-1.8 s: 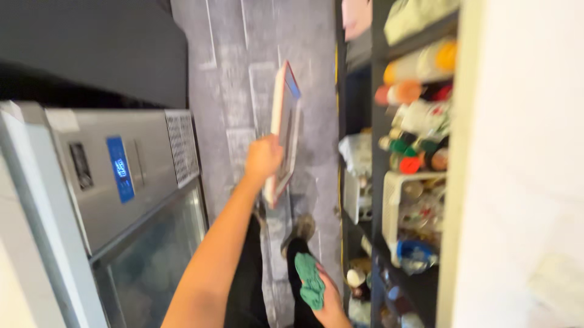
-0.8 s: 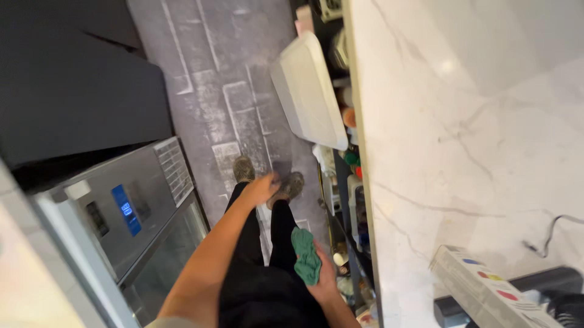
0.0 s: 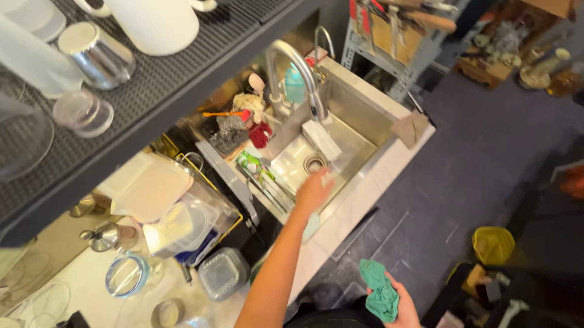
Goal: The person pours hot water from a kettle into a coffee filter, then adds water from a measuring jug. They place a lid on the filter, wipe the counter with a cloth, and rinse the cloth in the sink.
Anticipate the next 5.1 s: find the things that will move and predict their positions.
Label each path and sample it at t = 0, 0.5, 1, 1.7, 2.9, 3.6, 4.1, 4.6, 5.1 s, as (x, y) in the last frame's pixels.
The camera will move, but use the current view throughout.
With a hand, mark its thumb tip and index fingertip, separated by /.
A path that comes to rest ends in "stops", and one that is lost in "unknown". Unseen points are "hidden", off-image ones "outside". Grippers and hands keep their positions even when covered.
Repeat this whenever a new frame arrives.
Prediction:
green cleaning cloth: (380, 291) (379, 178) (313, 155) (337, 148) (339, 151) (327, 142) (324, 147) (324, 151) (326, 146)
left hand: (332, 182)/(328, 173) (314, 137)/(307, 124) (308, 163)/(304, 169) (325, 134)/(318, 141) (314, 130)/(313, 133) (304, 142)/(307, 143) (304, 138)/(308, 142) (306, 140)/(308, 145) (302, 132)/(307, 135)
right hand: (391, 279)/(380, 267) (381, 166)/(369, 168) (308, 132)/(307, 136) (313, 130)/(314, 136) (321, 133)/(319, 137) (318, 122)/(321, 122) (322, 144)/(317, 142) (324, 152)/(321, 148) (332, 151)/(333, 149)

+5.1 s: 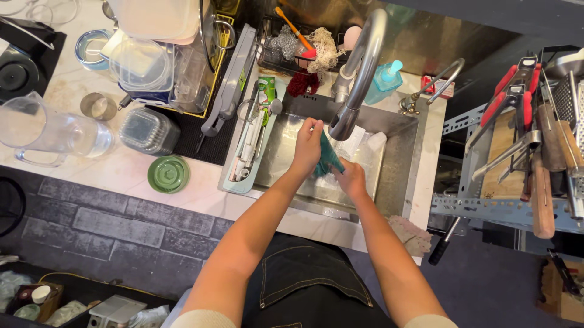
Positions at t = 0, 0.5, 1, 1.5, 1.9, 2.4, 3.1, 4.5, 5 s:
green cleaning cloth: (328, 157) (332, 171) (314, 143) (319, 158) (334, 147) (323, 148) (331, 172) (325, 171) (328, 195)
left hand: (321, 121)/(322, 129) (329, 129)/(334, 128) (309, 109)/(312, 119) (287, 142)/(287, 146) (325, 156)/(326, 143) (321, 146)/(327, 135) (322, 166)/(324, 159) (314, 163)/(327, 152) (314, 179)/(321, 175)
right hand: (331, 166)/(334, 166) (347, 195)/(363, 171) (309, 155)/(313, 147) (345, 146)/(342, 140) (344, 138)/(341, 129) (337, 190)/(339, 172) (360, 159)/(349, 167) (326, 173)/(320, 175) (320, 192)/(316, 196)

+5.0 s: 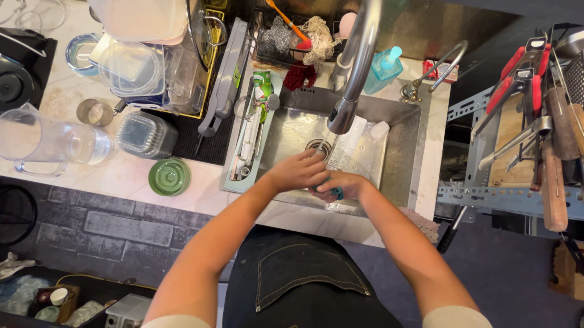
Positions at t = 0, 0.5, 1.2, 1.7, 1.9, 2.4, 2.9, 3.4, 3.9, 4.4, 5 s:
green cleaning cloth: (330, 189) (312, 161) (333, 185) (311, 171) (312, 170) (349, 175) (290, 200) (293, 236) (261, 247) (329, 252) (353, 225)
left hand: (315, 173)/(323, 169) (307, 171)/(305, 167) (319, 168)/(318, 166) (313, 179)/(310, 177) (317, 179)/(312, 177) (309, 193)/(312, 178) (264, 200)/(265, 196) (229, 202)/(237, 213) (318, 256)/(316, 257) (313, 259)/(311, 263) (298, 239)/(296, 224)
right hand: (322, 186)/(318, 190) (312, 165)/(316, 160) (315, 183)/(318, 185) (315, 161)/(319, 162) (318, 161)/(323, 162) (335, 184)/(338, 185) (290, 202)/(285, 200) (314, 246)/(318, 229) (309, 267)/(317, 240) (340, 259)/(338, 251) (438, 216)/(420, 203)

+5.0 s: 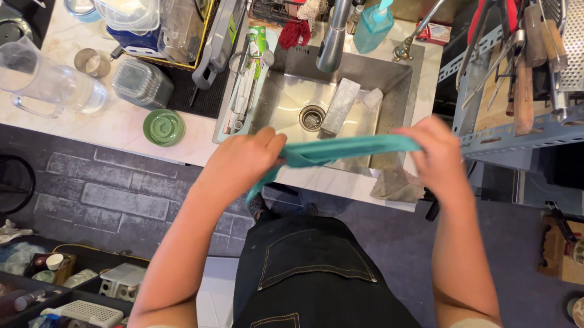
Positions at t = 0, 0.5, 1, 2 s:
green cleaning cloth: (333, 149) (324, 116) (319, 181) (312, 165)
left hand: (279, 160)/(276, 142) (270, 98)/(264, 86) (246, 202)/(243, 192) (304, 156)/(307, 139)
right hand: (417, 145)/(400, 130) (383, 98)/(385, 91) (372, 222)/(372, 215) (338, 71)/(348, 47)

